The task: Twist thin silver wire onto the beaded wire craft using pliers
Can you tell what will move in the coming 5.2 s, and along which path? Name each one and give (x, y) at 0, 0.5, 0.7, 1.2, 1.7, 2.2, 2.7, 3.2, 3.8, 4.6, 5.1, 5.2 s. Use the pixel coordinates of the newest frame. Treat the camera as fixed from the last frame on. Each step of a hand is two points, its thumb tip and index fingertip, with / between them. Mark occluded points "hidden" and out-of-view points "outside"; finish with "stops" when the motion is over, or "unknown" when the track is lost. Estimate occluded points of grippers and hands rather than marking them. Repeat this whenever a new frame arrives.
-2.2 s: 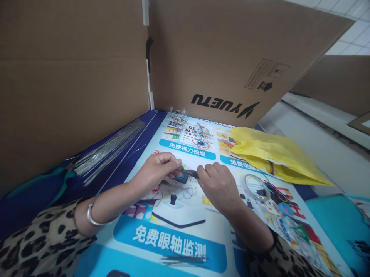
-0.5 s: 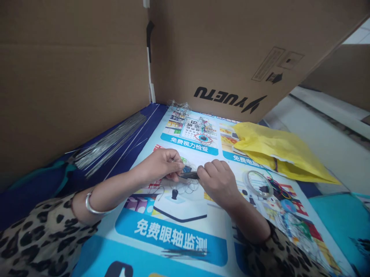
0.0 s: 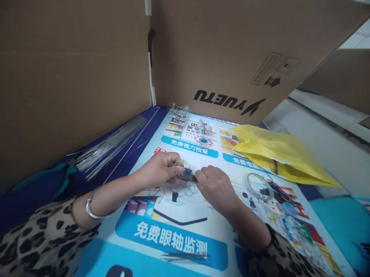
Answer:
needle-nose pliers: (192, 178) (196, 184) (196, 184) (194, 179) (193, 179) (193, 179) (194, 180) (196, 185) (196, 180) (200, 173) (194, 182) (192, 181)
short silver wire piece: (181, 175) (183, 178) (184, 178) (181, 175) (181, 175) (180, 174) (181, 175) (182, 179) (181, 163) (175, 157) (178, 159) (178, 159)
left hand: (186, 169)/(180, 171) (185, 174)/(183, 179) (186, 174)/(184, 179) (187, 167)/(181, 173) (187, 166)/(180, 173) (185, 165)/(179, 172) (185, 166)/(179, 172) (185, 172)/(180, 178) (183, 162)/(179, 171) (181, 156)/(178, 164) (180, 153)/(181, 160) (180, 153)/(180, 160)
right hand: (199, 176)/(200, 182) (191, 188)/(198, 192) (192, 188)/(199, 192) (201, 178)/(201, 183) (201, 177)/(202, 182) (200, 177)/(201, 182) (199, 181)/(198, 184) (190, 188)/(196, 192) (193, 183)/(200, 187) (193, 175)/(198, 182) (188, 182)/(193, 194) (188, 183)/(192, 193)

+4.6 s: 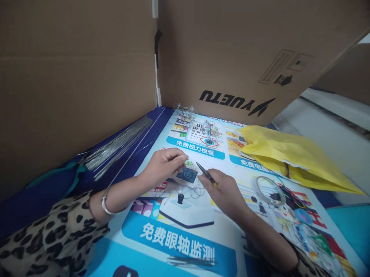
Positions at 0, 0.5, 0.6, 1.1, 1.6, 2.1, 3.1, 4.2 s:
needle-nose pliers: (207, 175) (201, 183) (199, 182) (199, 179) (201, 176) (200, 177) (197, 184) (199, 190)
short silver wire piece: (182, 158) (185, 160) (185, 160) (184, 165) (188, 167) (188, 167) (185, 178) (185, 181)
left hand: (188, 157)/(185, 165) (187, 154)/(188, 160) (187, 154)/(187, 160) (187, 156)/(185, 164) (190, 162)/(187, 165) (189, 164)/(187, 165) (191, 169)/(187, 177) (191, 173)/(189, 181)
right hand: (200, 176)/(205, 184) (194, 184)/(199, 196) (194, 184)/(198, 195) (200, 181)/(205, 181) (207, 178)/(208, 177) (200, 181)/(206, 181) (205, 182)/(206, 186) (193, 193)/(199, 197)

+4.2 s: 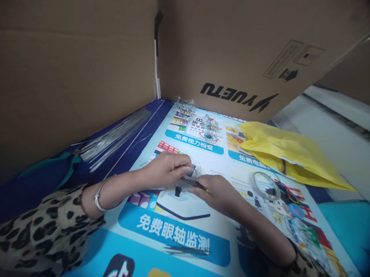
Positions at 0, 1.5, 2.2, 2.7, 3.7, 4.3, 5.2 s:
needle-nose pliers: (197, 184) (194, 178) (195, 180) (195, 182) (200, 170) stops
short silver wire piece: (184, 175) (182, 171) (182, 173) (184, 175) (184, 161) (185, 161) (186, 164)
left hand: (190, 168)/(188, 176) (188, 160)/(183, 168) (189, 162)/(184, 171) (190, 165)/(185, 174) (189, 155)/(182, 163) (189, 156)/(183, 163) (189, 155)/(185, 160)
right hand: (191, 187)/(197, 191) (202, 176)/(201, 180) (203, 180)/(201, 183) (202, 185)/(201, 187) (205, 171)/(208, 174) (203, 171)/(208, 174) (207, 171)/(209, 176)

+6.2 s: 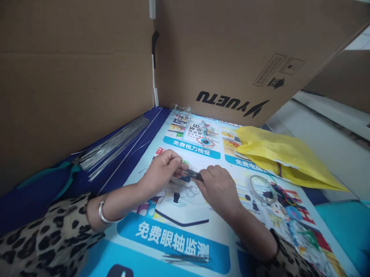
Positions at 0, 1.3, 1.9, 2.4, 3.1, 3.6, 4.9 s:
needle-nose pliers: (197, 175) (198, 173) (198, 172) (198, 173) (196, 178) (193, 183) (199, 172)
short silver wire piece: (183, 165) (185, 167) (185, 166) (185, 168) (185, 173) (180, 181) (182, 162)
left hand: (183, 157)/(181, 162) (184, 160)/(183, 164) (185, 161)/(184, 166) (186, 163)/(184, 168) (184, 168)/(184, 168) (183, 175)/(184, 175) (189, 165)/(187, 163)
right hand: (196, 179)/(202, 179) (202, 174)/(207, 177) (198, 176)/(206, 178) (201, 175)/(206, 177) (203, 176)/(205, 180) (200, 179)/(202, 182) (198, 175)/(205, 178)

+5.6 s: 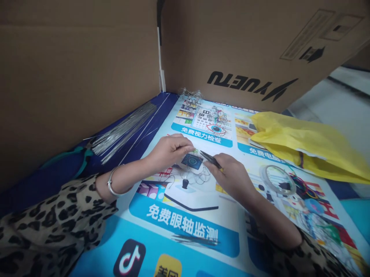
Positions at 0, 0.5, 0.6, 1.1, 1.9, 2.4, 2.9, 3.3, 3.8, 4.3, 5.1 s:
needle-nose pliers: (212, 160) (208, 164) (210, 162) (213, 159) (218, 157) (218, 157) (221, 156) (223, 156) (224, 158) (221, 158) (219, 159)
short silver wire piece: (192, 148) (195, 154) (197, 152) (201, 150) (193, 154) (192, 155) (197, 157) stops
left hand: (193, 148)/(193, 153) (197, 153)/(198, 157) (196, 153)/(197, 156) (202, 149)/(200, 153) (193, 157)/(193, 156) (193, 158)/(192, 159) (196, 158)/(193, 158) (199, 158)/(198, 159) (201, 160)/(197, 157) (202, 159)/(197, 157) (198, 158)/(201, 157)
right hand: (205, 162)/(213, 167) (203, 166)/(210, 170) (205, 164)/(212, 169) (208, 161)/(215, 167) (214, 158)/(221, 164) (213, 158)/(220, 163) (215, 156)/(220, 163) (216, 156)/(220, 163) (216, 156)/(220, 163) (215, 157)/(219, 163) (214, 159)/(218, 164)

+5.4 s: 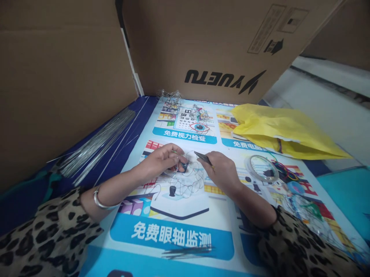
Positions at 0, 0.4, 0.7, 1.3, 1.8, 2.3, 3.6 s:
looped beaded wire craft: (187, 175) (187, 175) (187, 175) (188, 178) (189, 182) (188, 187) (186, 191)
short silver wire piece: (177, 161) (178, 159) (179, 158) (181, 162) (185, 164) (185, 166) (187, 170)
left hand: (183, 159)/(183, 155) (183, 156)/(181, 156) (184, 157)/(181, 156) (186, 163)/(184, 156) (187, 164)/(184, 161) (188, 167)/(184, 163) (186, 179)/(187, 167)

